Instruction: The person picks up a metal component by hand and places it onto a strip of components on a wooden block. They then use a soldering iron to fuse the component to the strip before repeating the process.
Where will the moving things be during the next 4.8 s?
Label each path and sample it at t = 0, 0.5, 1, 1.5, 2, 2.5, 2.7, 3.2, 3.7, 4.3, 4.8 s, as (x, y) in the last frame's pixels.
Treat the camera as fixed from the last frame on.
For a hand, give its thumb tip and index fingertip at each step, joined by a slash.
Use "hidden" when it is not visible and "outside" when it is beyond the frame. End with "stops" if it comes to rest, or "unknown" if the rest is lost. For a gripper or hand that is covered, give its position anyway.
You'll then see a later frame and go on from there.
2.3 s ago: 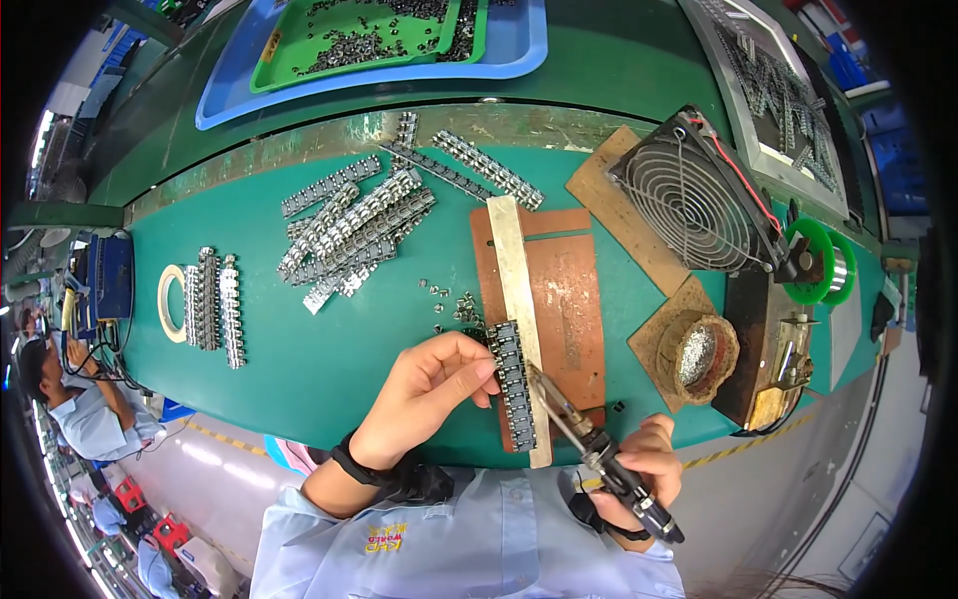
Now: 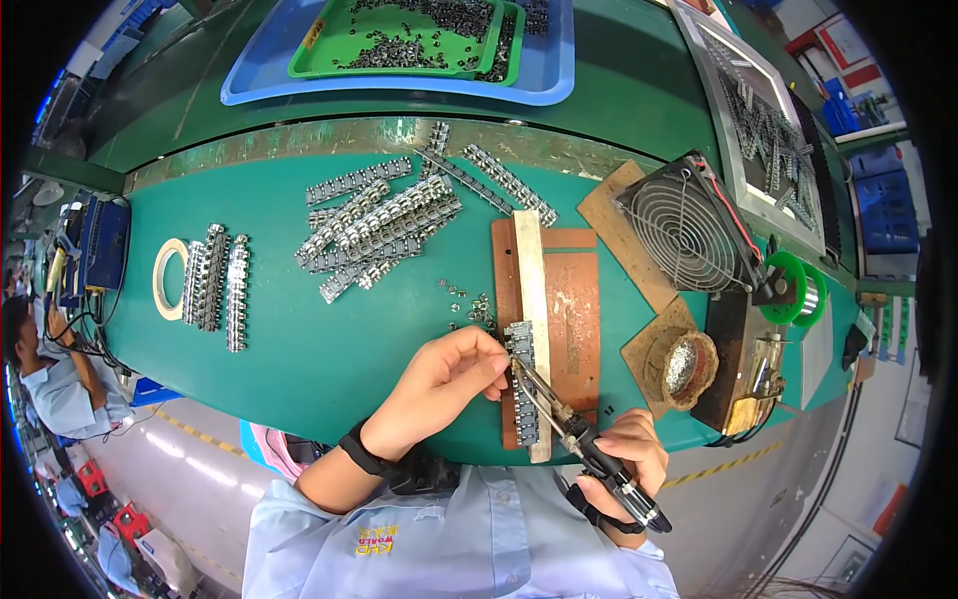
black soldering iron: (584, 442) (584, 443) (582, 444) (575, 444) (625, 411) (611, 415) (608, 413) (609, 410) (608, 413) stops
small metal component: hidden hidden hidden hidden hidden (462, 344) (462, 339) (478, 358) (503, 366) stops
right hand: (570, 474)/(604, 444) (572, 487)/(604, 452) (570, 478)/(600, 452) (565, 478)/(595, 453) (602, 448)/(637, 417) (590, 446)/(623, 421) (588, 447)/(621, 420) (589, 443)/(621, 418) (587, 447)/(622, 419) (583, 452)/(619, 425) (583, 453)/(619, 426)

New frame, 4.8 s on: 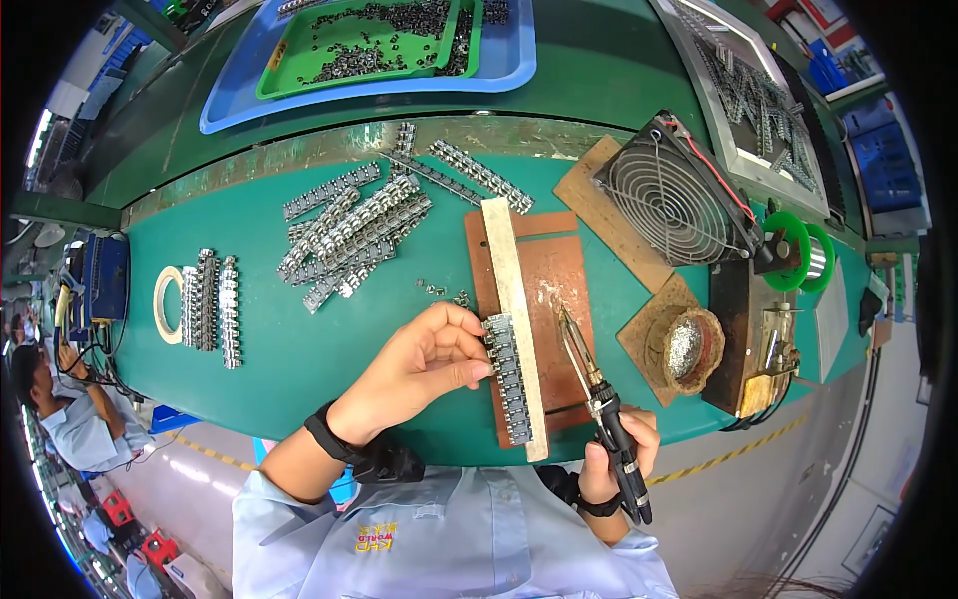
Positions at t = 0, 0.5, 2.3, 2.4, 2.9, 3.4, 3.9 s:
black soldering iron: (605, 407) (603, 405) (583, 446) (584, 446) (612, 439) (613, 403) (608, 405)
left hand: (484, 372)/(482, 336) (485, 368)/(483, 334) (488, 371)/(486, 330) (489, 371)/(485, 330) (487, 367)/(484, 331) (436, 350)/(435, 333) (448, 354)/(450, 343)
right hand: (584, 449)/(622, 416) (583, 448)/(624, 417) (575, 492)/(608, 452) (575, 493)/(607, 452) (594, 482)/(627, 440) (600, 446)/(632, 407) (592, 447)/(626, 410)

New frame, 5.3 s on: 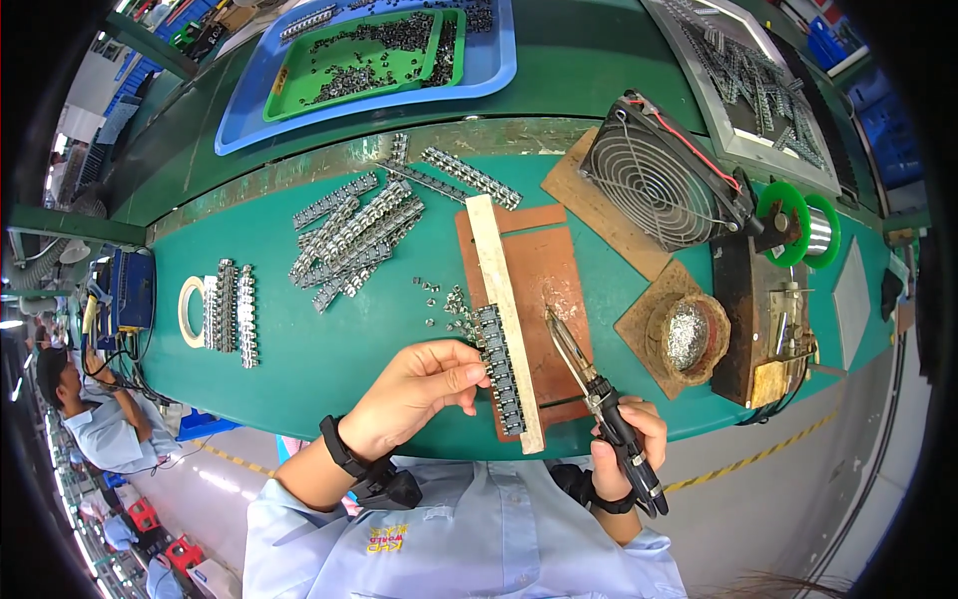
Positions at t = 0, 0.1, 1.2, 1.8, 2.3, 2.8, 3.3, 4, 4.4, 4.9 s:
black soldering iron: (603, 401) (604, 402) (578, 446) (578, 445) (576, 450) (627, 451) (644, 412) (626, 395) (622, 390) (619, 393)
small metal component: hidden hidden hidden hidden hidden hidden hidden (440, 357) (479, 379) (491, 380)
right hand: (584, 446)/(622, 409) (584, 445)/(623, 409) (569, 488)/(604, 453) (569, 486)/(602, 453) (567, 490)/(601, 455) (601, 491)/(642, 460) (627, 439)/(659, 415) (614, 424)/(641, 401) (607, 418)/(636, 392) (600, 429)/(632, 401)

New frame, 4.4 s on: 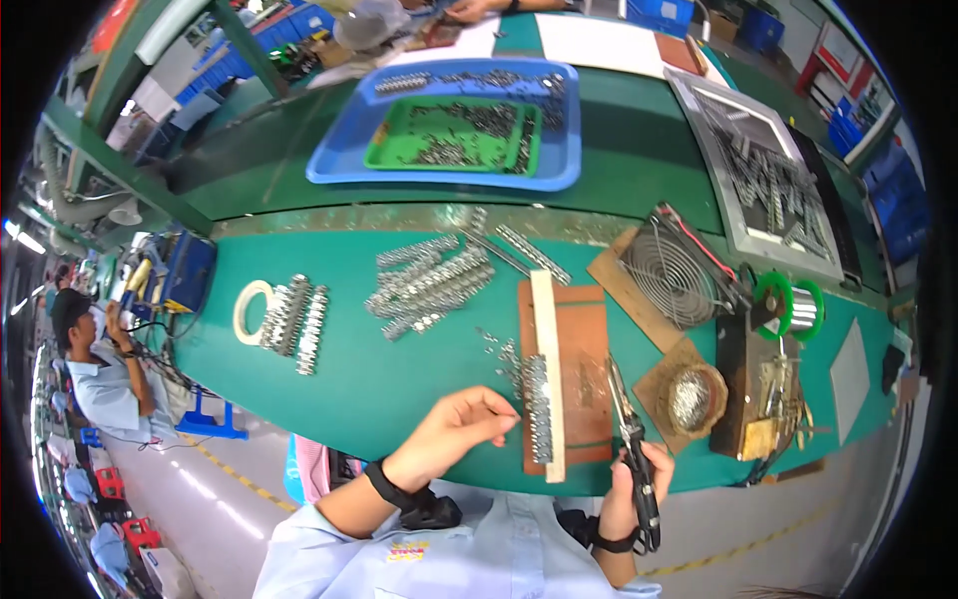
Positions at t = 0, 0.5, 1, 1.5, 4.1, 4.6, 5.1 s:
black soldering iron: (633, 442) (630, 444) (627, 444) (627, 442) (587, 494) (630, 445) (629, 449)
right hand: (618, 464)/(645, 445) (612, 472)/(640, 451) (609, 473)/(638, 452) (607, 471)/(636, 453) (577, 525)/(604, 496) (615, 480)/(644, 450) (615, 481)/(644, 454)

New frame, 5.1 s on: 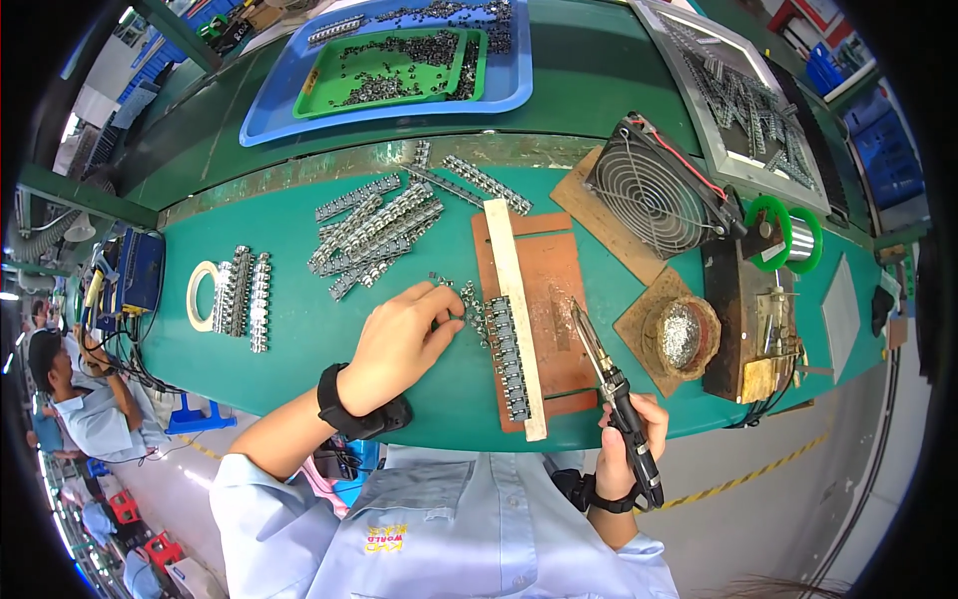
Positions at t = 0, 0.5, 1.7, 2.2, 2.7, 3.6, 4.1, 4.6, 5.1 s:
black soldering iron: (617, 394) (617, 392) (614, 393) (614, 394) (597, 451) (579, 453) (580, 456) (651, 445) (625, 398)
small metal component: (463, 319) (475, 390) (500, 382) (503, 384) (501, 381) (504, 382) (504, 382) hidden hidden
left hand: (452, 326)/(451, 315) (464, 398)/(466, 391) (491, 388)/(486, 365) (495, 386)/(494, 376) (494, 385)/(500, 389) stops
right hand: (604, 431)/(633, 398) (601, 430)/(632, 399) (599, 438)/(631, 400) (600, 438)/(631, 400) (594, 487)/(624, 452) (577, 489)/(601, 454) (577, 492)/(602, 458) (623, 487)/(663, 455) (606, 433)/(638, 406)

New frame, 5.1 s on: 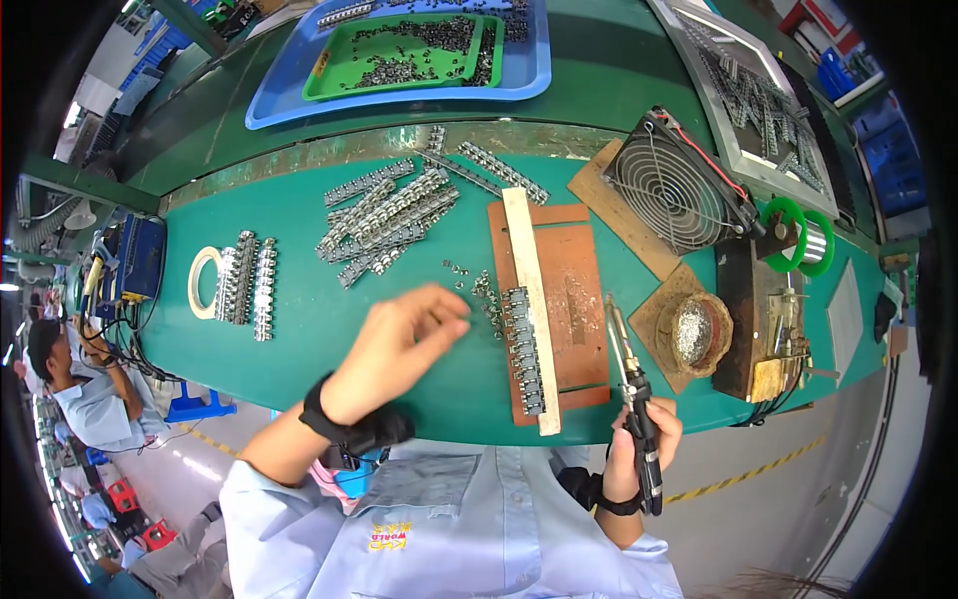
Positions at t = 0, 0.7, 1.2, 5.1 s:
black soldering iron: (636, 395) (630, 391) (626, 395) (587, 464)
small metal component: hidden (487, 380) (514, 388) hidden
left hand: (466, 334)/(467, 331) (477, 384)/(476, 377) (506, 389)/(512, 389) unknown
right hand: (617, 430)/(648, 403) (615, 430)/(644, 400) (608, 433)/(640, 405) (581, 503)/(606, 474)

